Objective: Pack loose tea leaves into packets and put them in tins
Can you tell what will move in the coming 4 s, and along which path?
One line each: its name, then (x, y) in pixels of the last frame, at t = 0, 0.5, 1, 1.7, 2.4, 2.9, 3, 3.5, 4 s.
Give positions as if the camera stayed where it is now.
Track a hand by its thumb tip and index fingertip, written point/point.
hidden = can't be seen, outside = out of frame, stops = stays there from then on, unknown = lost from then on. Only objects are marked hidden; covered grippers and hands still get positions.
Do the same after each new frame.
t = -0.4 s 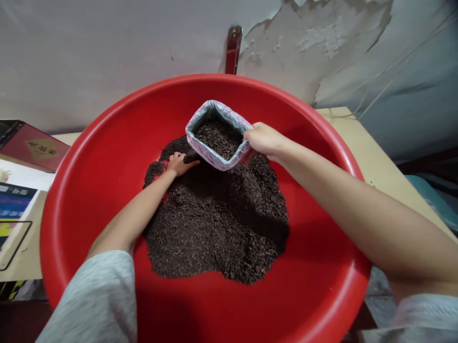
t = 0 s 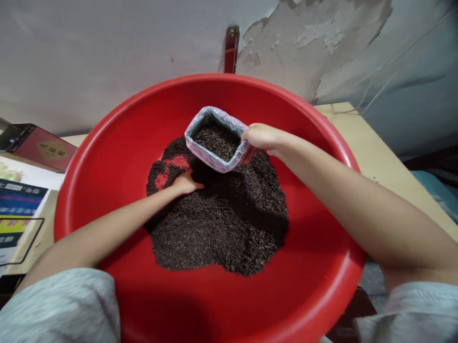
handful of dark tea leaves: hidden (170, 142) (217, 122) hidden hidden hidden hidden hidden hidden
handful of dark tea leaves: hidden hidden hidden hidden (181, 171) (193, 104) (205, 112) hidden hidden
left hand: (204, 187)/(194, 173) (175, 122)/(173, 130) (229, 125)/(216, 113) (205, 183)/(190, 173) (191, 166)/(189, 169) (205, 88)/(202, 101) (220, 100)/(213, 109) (232, 162)/(231, 136) (231, 151)/(225, 128)

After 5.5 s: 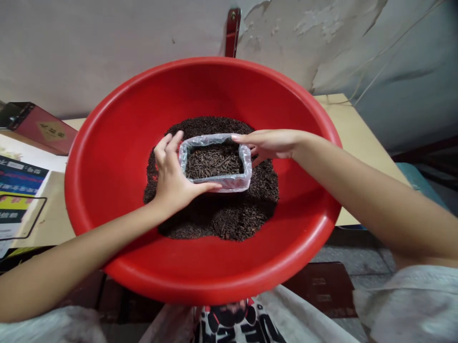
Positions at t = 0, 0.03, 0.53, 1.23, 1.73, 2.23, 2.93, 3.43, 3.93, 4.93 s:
red rectangular tea tin: (215, 167) (215, 166) (217, 170) (223, 183) stops
clear plastic liner bag: (215, 162) (214, 160) (217, 160) (220, 164) (215, 165) (219, 155) (222, 173) (225, 169) (229, 179) (214, 178)
left hand: (218, 185)/(183, 135) (217, 183)/(172, 133) (218, 183)/(189, 153) (191, 160)/(186, 157) (195, 142)/(195, 146) (155, 94)/(135, 60) (220, 176)/(217, 181) (225, 207)/(216, 147) (243, 184)/(241, 148) (220, 188)/(214, 152)
right hand: (229, 141)/(230, 155) (230, 140)/(232, 155) (241, 138)/(234, 125) (251, 141)/(260, 144) (232, 156)/(244, 142) (252, 149)/(249, 126) (221, 170)/(220, 163) (215, 169)/(216, 151) (218, 186)/(218, 145) (220, 172)/(220, 170)

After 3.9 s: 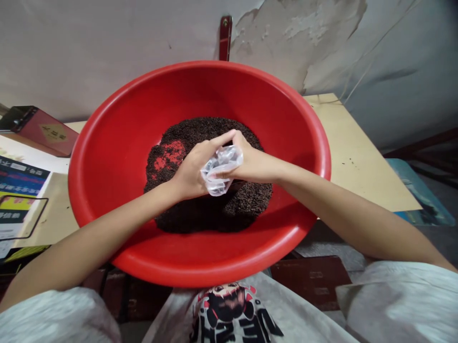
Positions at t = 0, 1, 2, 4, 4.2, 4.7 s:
red rectangular tea tin: (219, 176) (219, 176) (213, 174) (221, 176) (221, 176) (210, 189)
clear plastic liner bag: (221, 170) (208, 170) (205, 174) (219, 170) hidden hidden
black tin lid with gold markings: hidden hidden hidden (162, 166) (204, 167) (211, 170)
left hand: (234, 174)/(232, 141) (214, 179)/(208, 146) (201, 202)/(199, 175) (110, 155)/(131, 164) (168, 139)/(185, 151) (207, 167)/(195, 147)
right hand: (212, 177)/(212, 141) (214, 165)/(214, 164) (216, 200)/(197, 164) (221, 131)/(204, 117) (217, 147)/(207, 132) (228, 150)/(217, 137)

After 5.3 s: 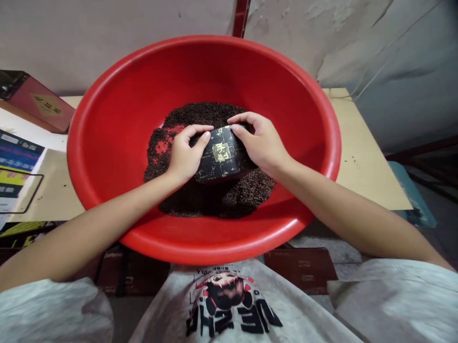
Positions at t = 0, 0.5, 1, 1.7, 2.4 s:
left hand: (212, 134)/(213, 129) (221, 182)/(233, 137) (222, 184)/(231, 141) (222, 185)/(228, 142) (207, 190)/(221, 146)
right hand: (235, 128)/(230, 124) (228, 134)/(225, 122) (232, 186)/(214, 130) (232, 183)/(213, 129) (229, 180)/(206, 133)

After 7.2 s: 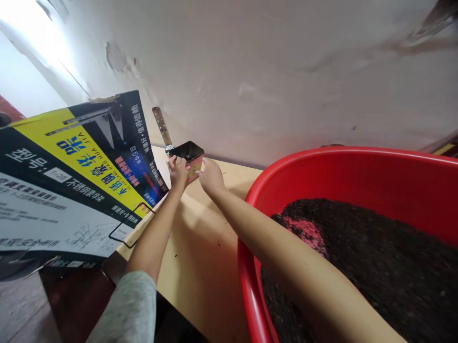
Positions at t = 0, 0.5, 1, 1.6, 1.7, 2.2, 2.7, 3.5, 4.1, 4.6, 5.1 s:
red rectangular tea tin: (188, 165) (171, 206) hidden hidden hidden outside outside outside hidden outside outside
glossy black tin lid: (186, 152) (168, 196) hidden hidden hidden outside hidden hidden hidden hidden hidden
left hand: (187, 166)/(187, 166) (162, 241)/(162, 246) unknown
right hand: (198, 170)/(198, 162) (203, 230)/(204, 220) unknown

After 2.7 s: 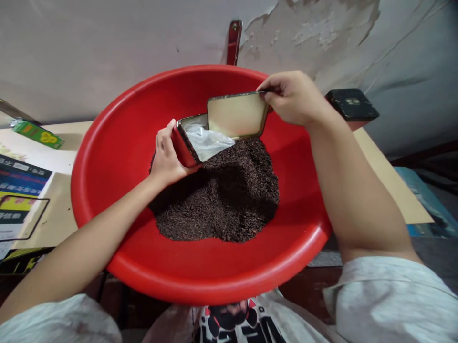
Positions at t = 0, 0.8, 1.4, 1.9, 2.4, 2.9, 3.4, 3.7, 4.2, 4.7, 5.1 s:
red rectangular tea tin: (199, 143) (191, 132) (214, 148) (207, 142) (212, 154) (217, 153) stops
glossy black tin lid: (238, 114) (298, 177) (333, 213) hidden hidden hidden hidden hidden hidden hidden hidden
clear plastic liner bag: (208, 142) (198, 122) (218, 146) (210, 143) (215, 166) (224, 164) (206, 158) (209, 167) (202, 169) (217, 163) (223, 155)
left hand: (203, 170)/(176, 122) (203, 158)/(166, 110) (209, 181)/(172, 122) unknown

